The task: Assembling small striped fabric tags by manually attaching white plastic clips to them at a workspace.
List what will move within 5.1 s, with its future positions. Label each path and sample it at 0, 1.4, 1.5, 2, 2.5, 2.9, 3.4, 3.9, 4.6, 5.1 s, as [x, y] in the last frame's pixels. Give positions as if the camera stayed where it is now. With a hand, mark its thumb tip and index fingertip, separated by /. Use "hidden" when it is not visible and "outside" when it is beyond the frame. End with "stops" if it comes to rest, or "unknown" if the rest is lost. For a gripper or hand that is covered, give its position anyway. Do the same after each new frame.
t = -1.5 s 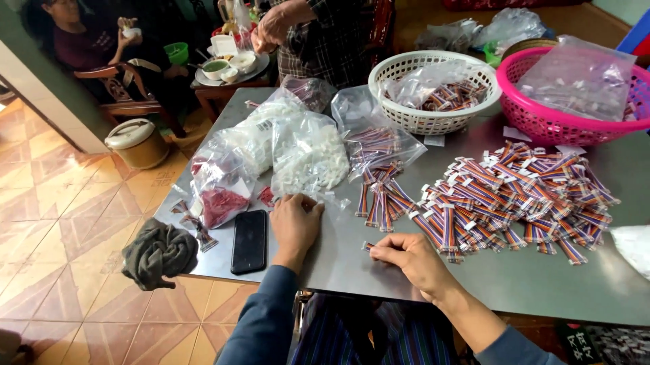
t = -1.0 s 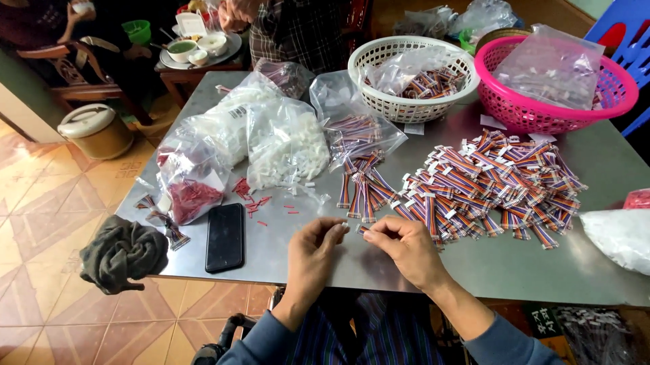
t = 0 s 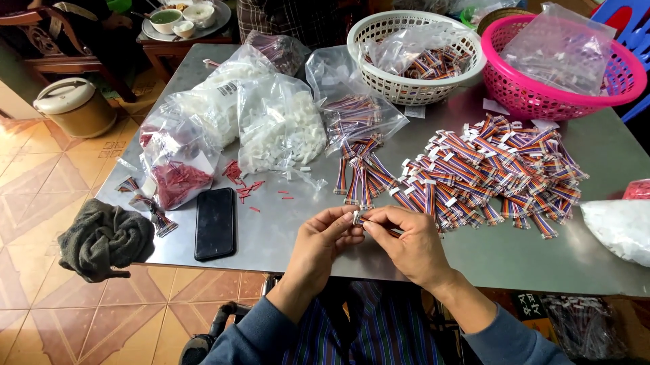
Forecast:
striped ribbon tag: [367, 221] [368, 224] [368, 226] [368, 226] [367, 225] [365, 225] [365, 224] [360, 222] [361, 224] [387, 217]
small white plastic clip: [356, 217] [360, 221] [360, 223] [361, 223] [359, 222] [359, 221] [357, 222] [355, 226] [353, 231] [375, 213]
left hand: [354, 215]/[358, 211] [357, 225]/[360, 215] [357, 225]/[361, 214] [356, 227]/[359, 216] [354, 226]/[357, 216] [354, 225]/[357, 215] [353, 225]/[357, 215] [356, 217]/[358, 227] [352, 213]/[348, 232] [358, 215]/[356, 219]
right hand: [364, 222]/[365, 231] [368, 226]/[365, 233] [368, 225]/[369, 235] [360, 232]/[364, 240] [361, 230]/[363, 237] [365, 224]/[366, 233] [365, 227]/[362, 230] [359, 225]/[351, 231] [355, 232]/[356, 238] [379, 220]/[378, 229]

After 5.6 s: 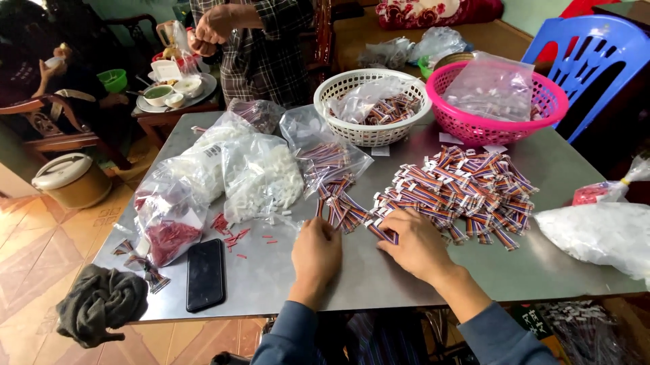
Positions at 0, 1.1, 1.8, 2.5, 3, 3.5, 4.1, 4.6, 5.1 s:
striped ribbon tag: [320, 209] [341, 244] [347, 253] [346, 288] [332, 255] [336, 250] stops
left hand: [336, 233]/[329, 238] [337, 267]/[341, 272] [351, 274]/[347, 280] [336, 264]/[334, 267] [330, 248]/[327, 261] [277, 201]/[274, 186] [287, 219]/[284, 218] [291, 232]/[291, 227] [291, 244]/[285, 238]
right hand: [383, 245]/[381, 231] [332, 262]/[337, 270] [340, 250]/[344, 257] [330, 278]/[336, 285] [330, 256]/[327, 264] [336, 254]/[334, 262] [338, 253]/[337, 260] stops

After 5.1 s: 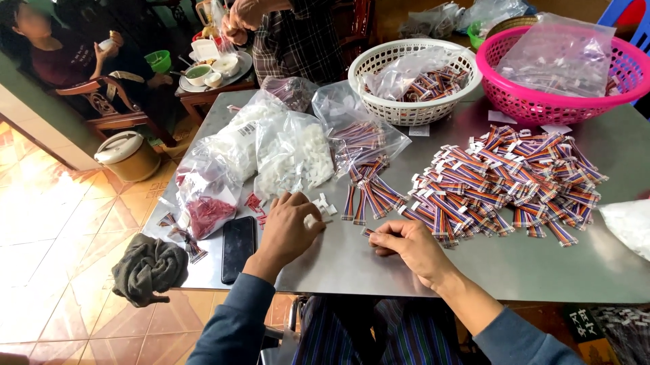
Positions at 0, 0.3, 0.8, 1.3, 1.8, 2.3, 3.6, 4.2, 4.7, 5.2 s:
small white plastic clip: hidden hidden [351, 233] [358, 231] [361, 235] [360, 235] [364, 240] stops
left hand: [323, 226]/[317, 221] [327, 225]/[322, 219] [354, 239]/[349, 224] [353, 231]/[357, 224] [357, 233]/[362, 227] [356, 232]/[361, 228] [360, 238]/[366, 234] [362, 244]/[365, 234] stops
right hand: [370, 237]/[370, 241] [369, 236]/[370, 241] [372, 235]/[373, 241] [371, 238]/[366, 238] [366, 242]/[363, 243] [367, 242]/[366, 243] [371, 242]/[374, 256] stops

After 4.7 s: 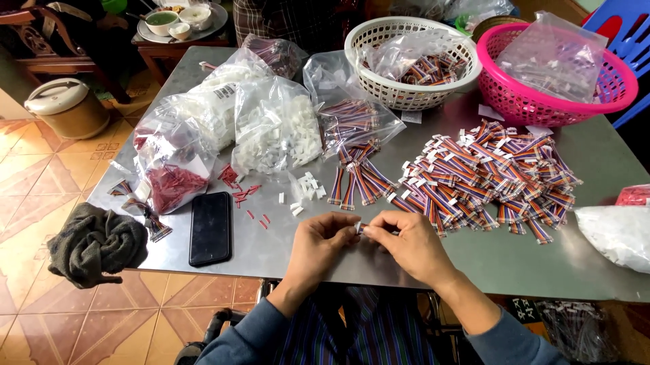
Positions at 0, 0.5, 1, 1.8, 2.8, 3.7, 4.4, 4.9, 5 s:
striped ribbon tag: [366, 229] [366, 229] [366, 230] [357, 226] [357, 228] [407, 199] [413, 202] [406, 207] [406, 207]
small white plastic clip: [359, 227] [357, 226] [359, 227] hidden [350, 232] [394, 193] [397, 192] [391, 198] [391, 198]
striped ribbon tag: hidden hidden hidden hidden hidden hidden [362, 192] [368, 225] [372, 228]
left hand: [355, 230]/[359, 219] [355, 229]/[358, 218] [354, 228]/[357, 216] [353, 218]/[356, 227] [347, 215]/[350, 229] [381, 209]/[356, 206] [361, 211]/[363, 213] [367, 248]/[371, 254] [368, 249]/[372, 258]
right hand: [366, 230]/[366, 239] [363, 235]/[364, 239] [365, 231]/[364, 236] [358, 228]/[354, 235] [357, 235]/[355, 236] [407, 202]/[404, 207] [405, 197]/[409, 202] [359, 244]/[356, 241] [362, 240]/[366, 247]

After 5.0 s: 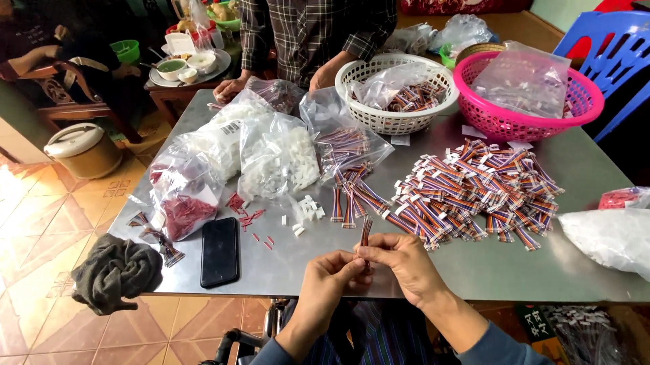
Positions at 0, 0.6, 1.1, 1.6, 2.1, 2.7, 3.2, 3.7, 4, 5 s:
striped ribbon tag: [366, 239] [370, 250] [357, 265] [366, 274] [351, 247] [360, 236] [362, 236] [359, 236] [354, 238] [358, 244]
small white plastic clip: hidden hidden hidden hidden hidden hidden hidden [336, 234] [345, 234] [350, 240]
left hand: [363, 260]/[368, 268] [372, 270]/[372, 276] [353, 249]/[349, 252] [356, 251]/[350, 255] [344, 242]/[342, 252] [298, 235]/[292, 232] [308, 241]/[310, 238] [336, 235]/[336, 231] [340, 235]/[347, 227] [347, 240]/[353, 232]
right hand: [357, 251]/[361, 257] [362, 241]/[364, 246] [344, 256]/[348, 269] [349, 263]/[355, 271] [349, 253]/[349, 259] [360, 238]/[359, 247] [363, 240]/[362, 246] [359, 237]/[359, 246] [357, 241]/[353, 244] [358, 244]/[363, 258]

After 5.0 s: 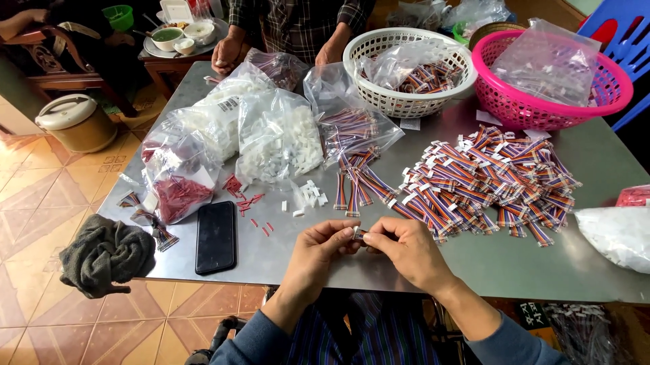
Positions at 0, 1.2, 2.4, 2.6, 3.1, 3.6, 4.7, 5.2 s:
left hand: [352, 231]/[359, 223] [354, 235]/[358, 228] [356, 235]/[358, 227] [357, 237]/[358, 228] [355, 236]/[358, 229] [356, 238]/[358, 228] [347, 240]/[352, 236] [355, 230]/[354, 234]
right hand: [364, 236]/[368, 251] [365, 241]/[366, 248] [367, 242]/[369, 250] [368, 243]/[370, 251] [368, 243]/[369, 250] [369, 240]/[373, 250] [367, 227]/[363, 230] [354, 238]/[351, 242]

